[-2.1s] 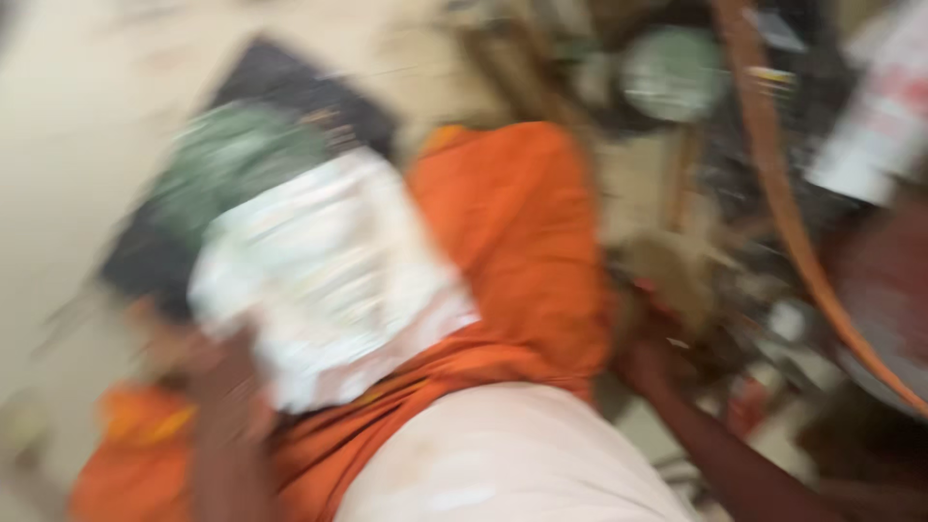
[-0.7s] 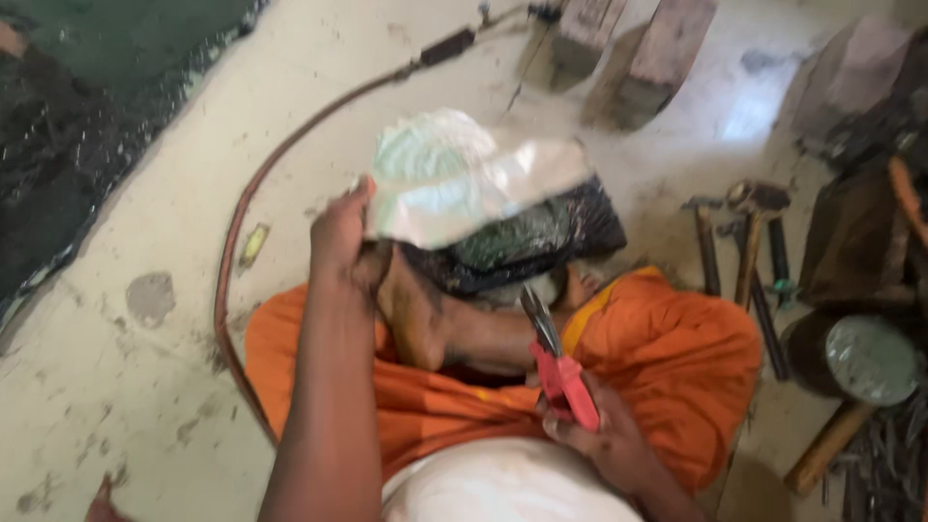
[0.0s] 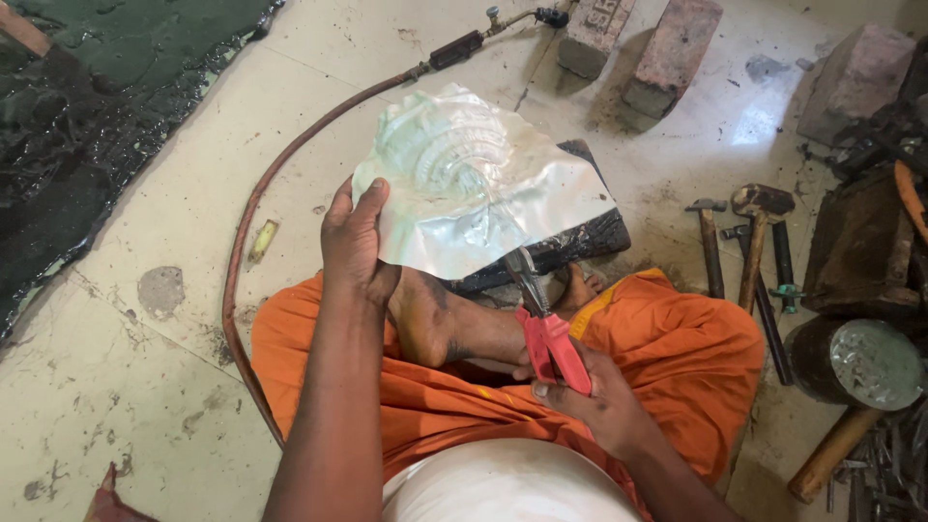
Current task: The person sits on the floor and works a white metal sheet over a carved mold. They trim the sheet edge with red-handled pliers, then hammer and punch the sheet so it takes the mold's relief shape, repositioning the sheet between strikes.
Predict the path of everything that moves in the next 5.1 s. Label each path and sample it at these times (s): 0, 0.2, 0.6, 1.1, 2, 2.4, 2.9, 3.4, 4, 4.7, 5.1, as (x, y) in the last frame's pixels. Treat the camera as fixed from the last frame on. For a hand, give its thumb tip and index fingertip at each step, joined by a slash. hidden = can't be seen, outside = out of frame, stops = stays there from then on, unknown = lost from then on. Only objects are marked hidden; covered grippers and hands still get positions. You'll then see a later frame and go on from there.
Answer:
white embossed metal sheet: (476, 180) (482, 178) (479, 182) (492, 198) (487, 232) (494, 254) (499, 249) (491, 262) (491, 201) (518, 206) (526, 227)
red-handled pliers: (544, 325) (546, 335) (545, 341) (550, 365) (540, 371) (544, 378) (539, 390) (534, 379) (664, 410) (576, 371) (564, 373)
left hand: (383, 183)/(382, 161) (392, 181)/(386, 159) (393, 187)/(380, 157) (401, 206)/(390, 172) (431, 246)/(405, 213) (437, 265)/(409, 230) (436, 263)/(414, 224) (437, 260)/(414, 226) (411, 208)/(411, 181) (446, 214)/(436, 187) (457, 230)/(444, 200)
right hand: (539, 391)/(527, 364) (541, 402)/(530, 367) (539, 409)/(526, 378) (545, 426)/(540, 400) (531, 424)/(533, 403) (535, 433)/(535, 406) (540, 440)/(530, 378) (543, 433)/(537, 371) (650, 451)/(657, 403) (573, 419)/(570, 389) (560, 428)/(544, 391)

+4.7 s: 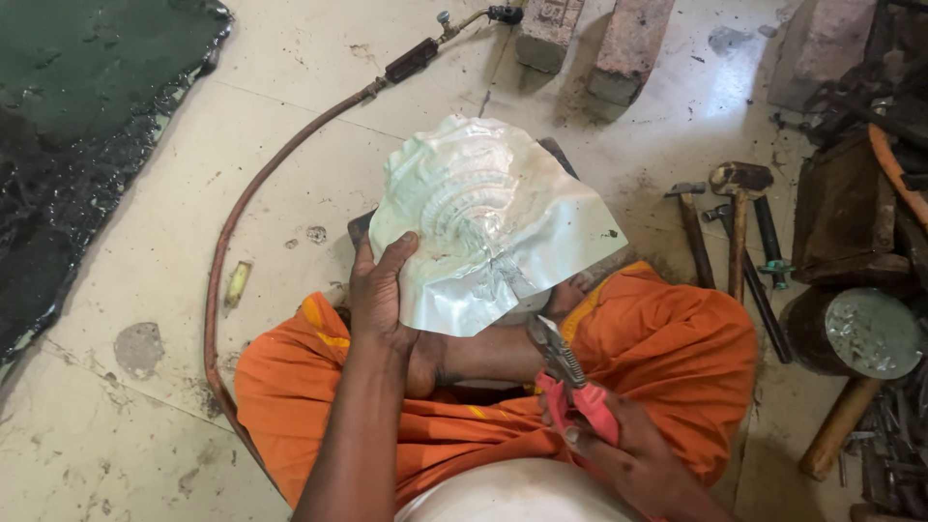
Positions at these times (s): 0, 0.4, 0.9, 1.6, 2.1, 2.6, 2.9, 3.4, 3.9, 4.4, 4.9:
white embossed metal sheet: (489, 222) (499, 242) (516, 258) (504, 272) (502, 271) (532, 287) (478, 248) (485, 258) (500, 270) (499, 276) (476, 291)
red-handled pliers: (570, 380) (557, 386) (567, 398) (560, 393) (554, 393) (545, 408) (552, 386) (561, 396) stops
left hand: (415, 240)/(403, 211) (428, 257)/(413, 224) (445, 276)/(421, 239) (443, 293)/(397, 254) (445, 296)/(402, 258) (448, 290)/(434, 257) (409, 267)/(389, 235) (416, 270)/(398, 239) (434, 285)/(405, 245) (435, 305)/(390, 257) (431, 309)/(385, 261)
right hand: (572, 431)/(566, 398) (559, 444)/(540, 406) (564, 448)/(547, 426) (546, 434)/(544, 429) (540, 429)/(537, 412) (541, 428)/(545, 388) (541, 430)/(530, 415) (561, 450)/(543, 437) (564, 447)/(540, 427) (549, 439)/(545, 432) (554, 443)/(543, 424)

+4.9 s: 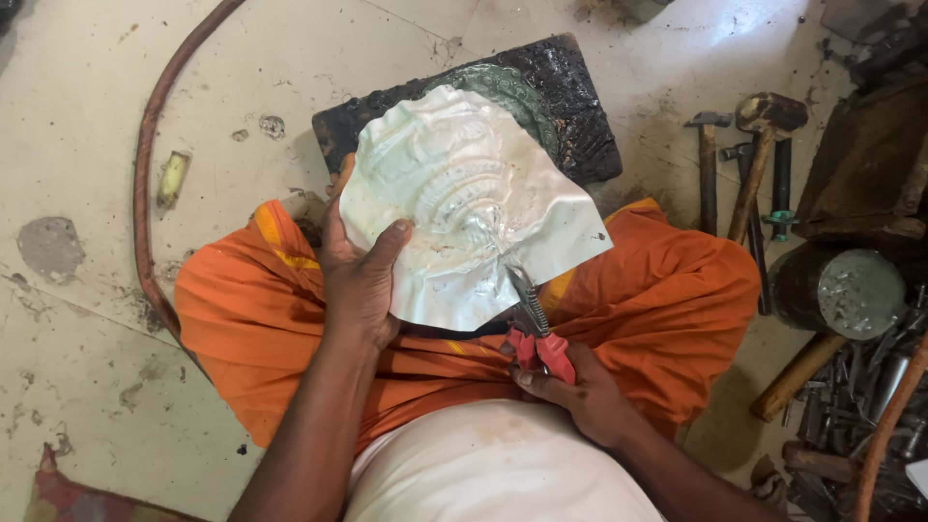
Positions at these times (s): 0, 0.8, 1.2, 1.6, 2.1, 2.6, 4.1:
white embossed metal sheet: (464, 210) (486, 204) (444, 113) (475, 106) (467, 108) (470, 114) (464, 109)
red-handled pliers: (539, 334) (529, 330) (505, 215) (514, 222) (559, 225) (569, 219) (543, 198)
left hand: (411, 227)/(356, 162) (411, 213)/(364, 158) (380, 108)/(368, 98) (437, 176)/(409, 100) (486, 166)/(471, 122) (478, 176)/(472, 144) (484, 174)/(482, 150)
right hand: (528, 376)/(517, 355) (523, 384)/(505, 356) (500, 252)/(478, 240) (510, 235)/(481, 233) (555, 253)/(542, 255) (573, 265)/(574, 260) (537, 224)/(536, 233)

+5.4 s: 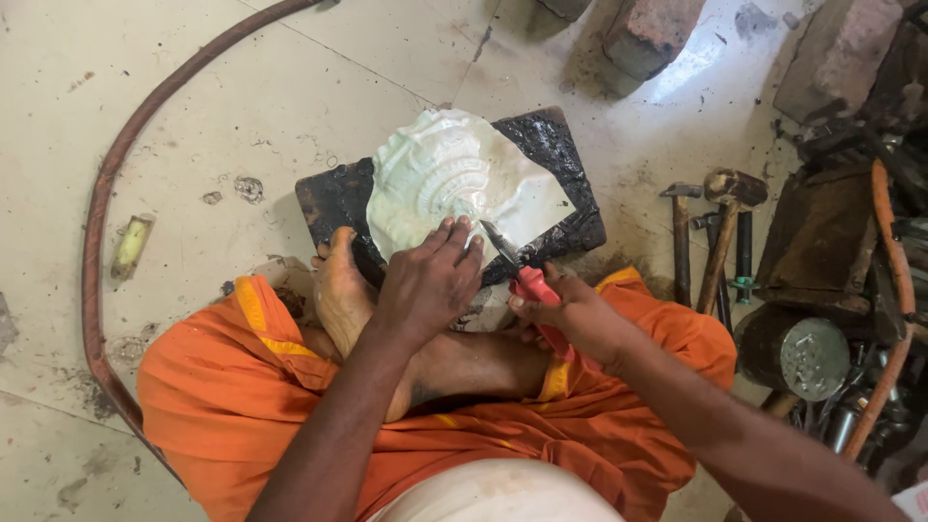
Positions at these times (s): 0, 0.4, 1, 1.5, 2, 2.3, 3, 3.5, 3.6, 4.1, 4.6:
white embossed metal sheet: (461, 188) (464, 184) (468, 170) (463, 183) (462, 185) (462, 183) (466, 190) (460, 192) (458, 189) (468, 193) (468, 196)
left hand: (472, 266)/(474, 242) (473, 262)/(473, 236) (447, 213)/(446, 196) (456, 247)/(456, 222) (464, 261)/(464, 233) (470, 263)/(467, 235) (470, 266)/(473, 244) (468, 274)/(472, 250) (468, 274)/(471, 250) (468, 272)/(474, 248) (471, 281)/(476, 257)
right hand: (514, 305)/(518, 321) (519, 308)/(516, 314) (526, 327)/(517, 330) (500, 300)/(491, 318) (509, 303)/(504, 312) (515, 315)/(506, 321) (519, 315)/(513, 314) (535, 333)/(526, 299) (535, 336)/(520, 306) (507, 309)/(506, 316) (518, 333)/(509, 311)

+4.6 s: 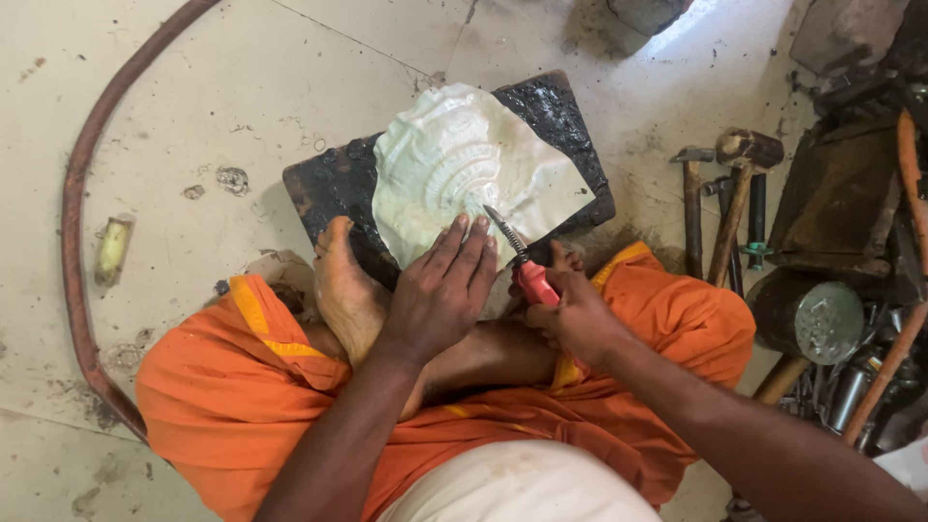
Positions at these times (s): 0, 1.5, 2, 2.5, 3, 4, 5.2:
white embossed metal sheet: (473, 177) (480, 335) (478, 340) (461, 341) (448, 326) (348, 286) (429, 285)
red-handled pliers: (529, 270) (541, 408) (561, 412) (542, 415) (542, 394) (549, 391) (559, 424)
left hand: (480, 267)/(484, 241) (416, 282)/(406, 249) (433, 278)/(390, 261) (408, 288)/(389, 274) (394, 261)/(370, 255) (236, 240)/(284, 241) (320, 221)/(334, 242)
right hand: (529, 315)/(518, 292) (544, 454)/(532, 392) (553, 461)/(549, 396) (540, 463)/(527, 405) (529, 440)/(512, 397) (551, 410)/(553, 386) (582, 474)/(563, 410)

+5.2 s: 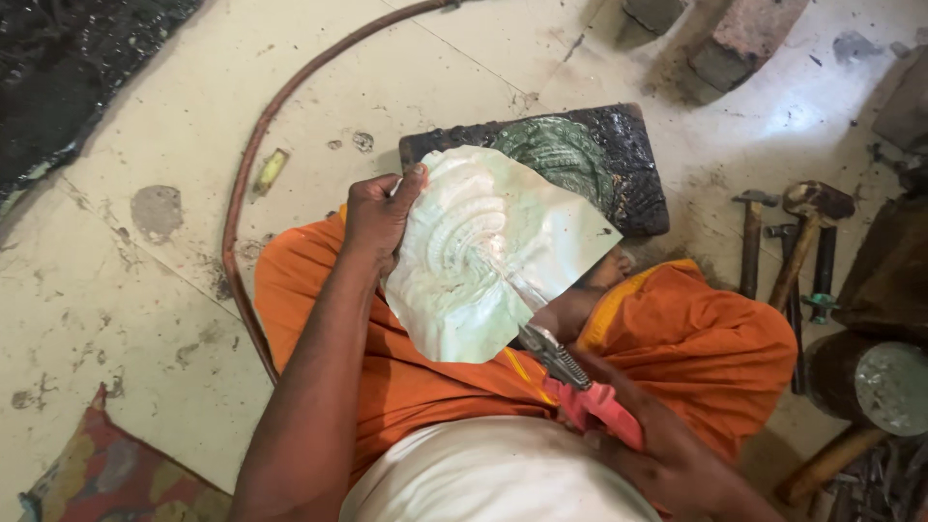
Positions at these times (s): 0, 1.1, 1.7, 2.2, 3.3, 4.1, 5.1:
white embossed metal sheet: (490, 246) (509, 278) (507, 304) (495, 295) (504, 302) (481, 284) (485, 293)
red-handled pliers: (580, 391) (583, 387) (580, 384) (556, 374) (582, 388) (553, 365) (573, 385)
left hand: (420, 170)/(425, 194) (424, 218)/(434, 219) (439, 236)/(443, 239) (422, 239)/(433, 246) (435, 243)/(440, 246) (493, 393)/(469, 299) (476, 379)/(469, 321)
right hand: (594, 441)/(587, 381) (603, 441)/(606, 437) (590, 437)/(605, 421) (553, 407)/(550, 393) (590, 430)/(599, 422) (560, 413)/(566, 415) (580, 428)/(595, 429)

